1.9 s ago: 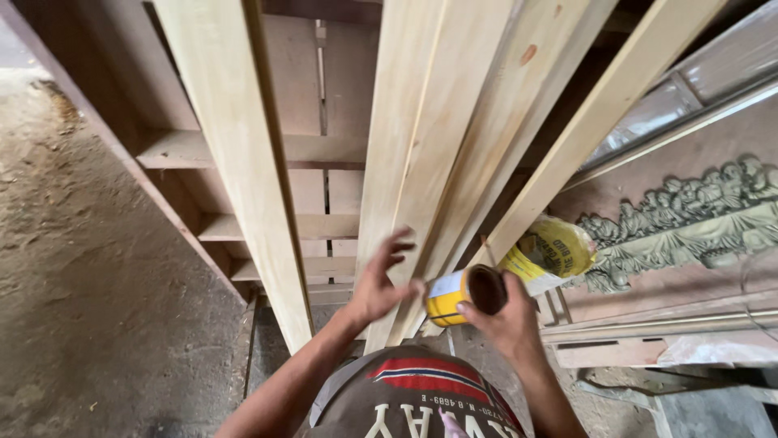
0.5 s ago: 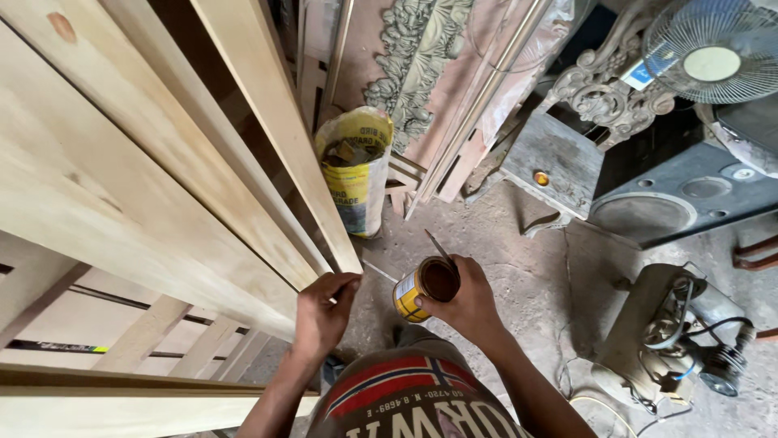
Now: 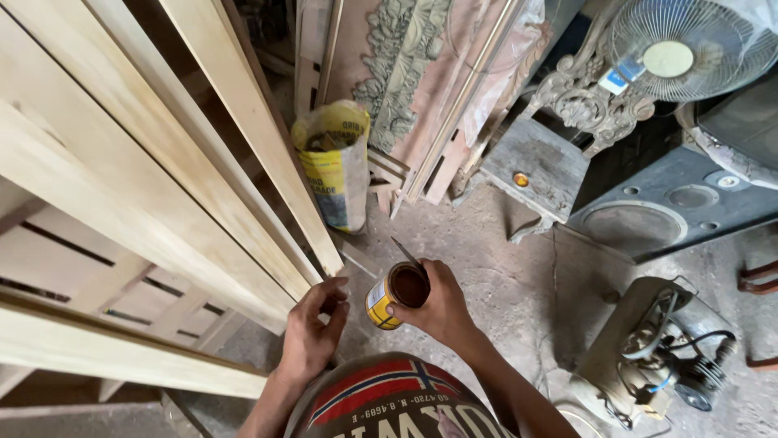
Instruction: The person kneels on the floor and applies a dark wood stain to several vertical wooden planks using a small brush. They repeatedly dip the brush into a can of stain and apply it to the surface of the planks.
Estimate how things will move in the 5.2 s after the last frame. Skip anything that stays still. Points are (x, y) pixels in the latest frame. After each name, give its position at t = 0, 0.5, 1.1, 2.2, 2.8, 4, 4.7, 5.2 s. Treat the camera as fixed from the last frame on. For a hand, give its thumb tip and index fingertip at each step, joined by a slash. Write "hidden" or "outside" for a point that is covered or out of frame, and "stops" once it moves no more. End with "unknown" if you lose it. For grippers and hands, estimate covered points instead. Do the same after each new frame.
yellow can of wood stain: (396, 294) (448, 329) (452, 340) (361, 363) (367, 371) (226, 388) outside outside
small flat-bladed stain applicator: (407, 254) (460, 289) (472, 299) (382, 321) (391, 328) (212, 342) outside outside
left hand: (343, 307)/(342, 285) (403, 345)/(407, 334) (411, 358)/(406, 355) (314, 395)/(309, 392) (323, 397)/(318, 394) outside outside outside
right hand: (392, 310)/(416, 263) (444, 344)/(466, 306) (445, 350)/(475, 317) (352, 379)/(385, 336) (359, 384)/(396, 340) (228, 400)/(223, 345) outside outside

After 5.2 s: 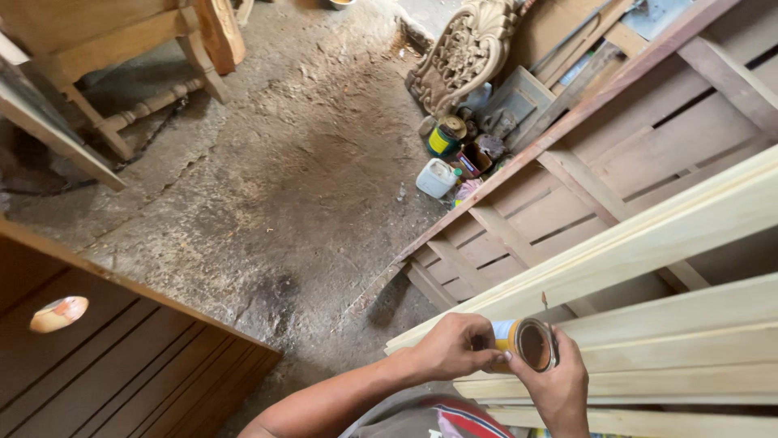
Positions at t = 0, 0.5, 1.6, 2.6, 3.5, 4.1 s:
yellow can of wood stain: (518, 346) (561, 355) outside outside outside outside
small flat-bladed stain applicator: (550, 322) (607, 355) outside outside outside outside
long pale wooden plank: (596, 258) (596, 258) (616, 220) outside outside outside
left hand: (501, 358)/(486, 354) (537, 322)/(537, 311) (642, 211)/(624, 159) outside/(766, 267) (709, 358)/(718, 295) (712, 389)/(722, 338)
right hand: (510, 355)/(548, 327) (556, 363)/(592, 357) outside outside outside outside

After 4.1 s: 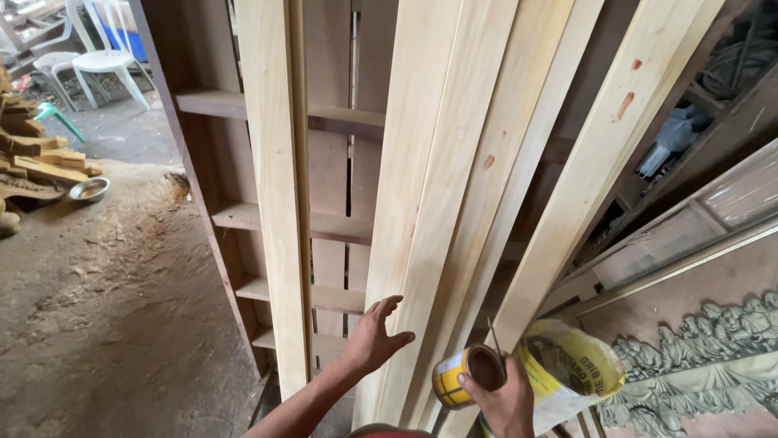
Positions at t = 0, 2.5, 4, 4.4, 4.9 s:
yellow can of wood stain: (468, 376) (513, 422) (486, 387) (439, 419) (328, 430)
small flat-bladed stain applicator: (495, 338) (534, 396) (508, 356) (466, 386) (347, 396)
long pale wooden plank: (275, 183) (408, 330) (406, 225) stops
left hand: (412, 337)/(400, 295) (382, 279)/(371, 275) (393, 334)/(379, 309) (347, 374)/(325, 332) outside/(314, 402)
right hand: (463, 375)/(487, 354) (506, 426)/(529, 406) (481, 390)/(504, 373) (434, 420)/(459, 396) outside/(347, 403)

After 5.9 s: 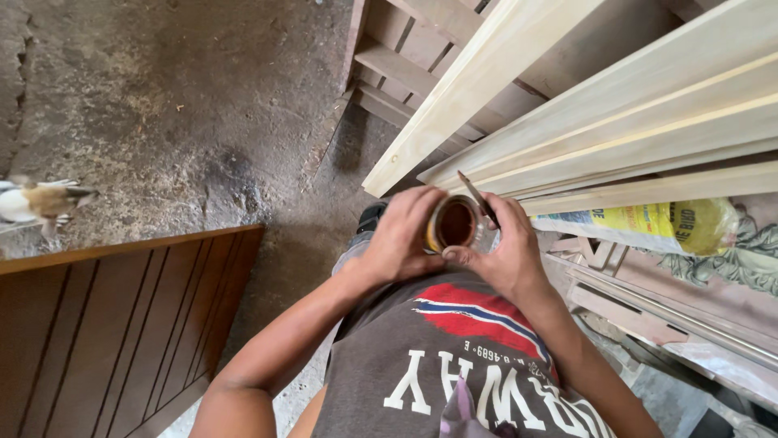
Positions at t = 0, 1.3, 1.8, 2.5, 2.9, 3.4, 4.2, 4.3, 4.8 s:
yellow can of wood stain: (451, 225) (565, 271) (562, 254) (558, 246) (580, 253) (647, 265) outside outside outside
small flat-bladed stain applicator: (478, 200) (622, 267) (621, 242) (617, 230) (646, 247) (723, 264) outside outside hidden
long pale wooden plank: (468, 85) outside outside outside outside outside hidden hidden hidden
left hand: (445, 255)/(439, 190) outside outside (485, 14)/(487, 13) (571, 35)/(574, 30) (724, 54)/(710, 55) outside outside outside
right hand: (445, 254)/(483, 194) (559, 278)/(600, 265) (559, 261)/(601, 242) (557, 249)/(596, 230) (573, 261)/(618, 252) (645, 267)/(690, 262) outside outside unknown

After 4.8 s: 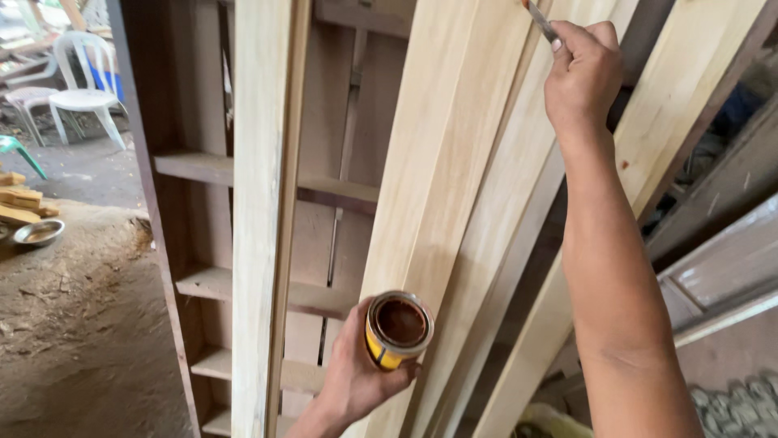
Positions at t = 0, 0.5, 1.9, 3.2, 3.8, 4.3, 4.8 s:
yellow can of wood stain: (396, 330) (384, 325) (375, 327) (319, 365) outside outside outside
small flat-bladed stain applicator: (542, 23) (548, 28) outside hidden outside outside outside
left hand: (416, 363)/(386, 298) (404, 360)/(374, 294) (393, 358)/(367, 296) (349, 394)/(303, 340) outside outside outside
right hand: (561, 48)/(557, 26) (563, 58)/(555, 41) (576, 4)/outside (507, 248)/(492, 238) outside outside outside

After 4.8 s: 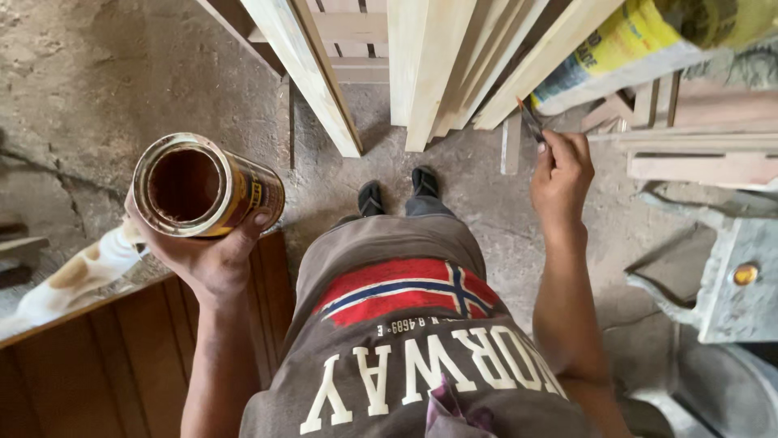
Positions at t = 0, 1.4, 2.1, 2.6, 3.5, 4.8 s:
yellow can of wood stain: (207, 187) (241, 213) (242, 212) (244, 213) (256, 214) (343, 155)
small flat-bladed stain applicator: (532, 123) outside outside outside outside (419, 160)
left hand: (265, 213)/(164, 176) (298, 230)/(195, 202) (301, 232)/(196, 202) (305, 231)/(201, 200) (315, 232)/(213, 201) (353, 186)/(333, 126)
right hand: (543, 143)/(545, 128) outside outside outside outside (411, 169)/(418, 162)

